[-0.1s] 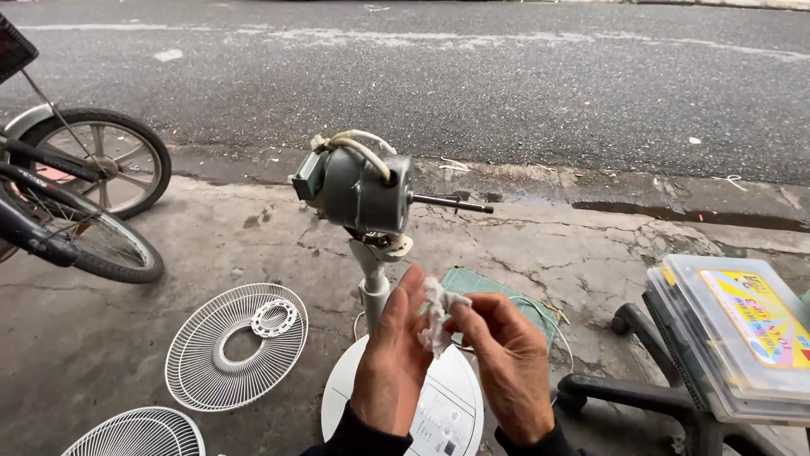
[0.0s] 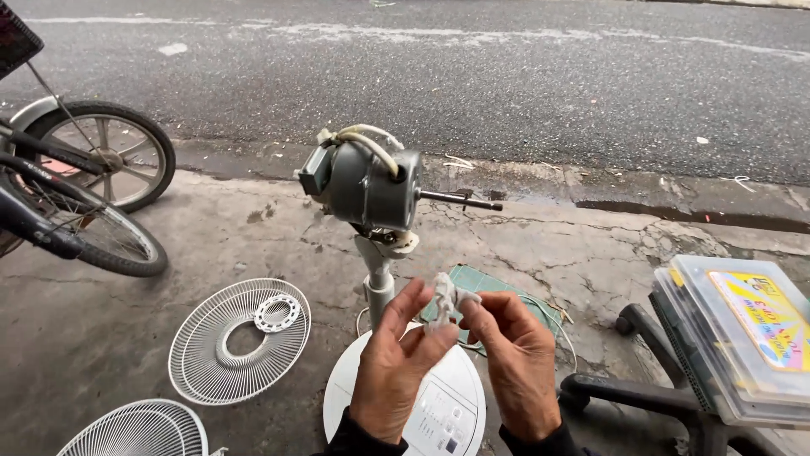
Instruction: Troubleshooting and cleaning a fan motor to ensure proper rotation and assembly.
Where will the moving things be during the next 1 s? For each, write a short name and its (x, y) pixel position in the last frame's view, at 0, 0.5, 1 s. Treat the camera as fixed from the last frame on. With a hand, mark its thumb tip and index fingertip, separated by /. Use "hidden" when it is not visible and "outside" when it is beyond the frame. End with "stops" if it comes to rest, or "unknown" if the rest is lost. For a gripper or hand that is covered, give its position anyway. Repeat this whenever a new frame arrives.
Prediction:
dirty white wipe: (445, 301) (434, 312) (433, 315)
left hand: (450, 332)/(422, 282) (389, 314)/(394, 296) (385, 305)/(385, 278)
right hand: (467, 306)/(464, 307) (487, 303)/(484, 306) (477, 305)/(479, 307)

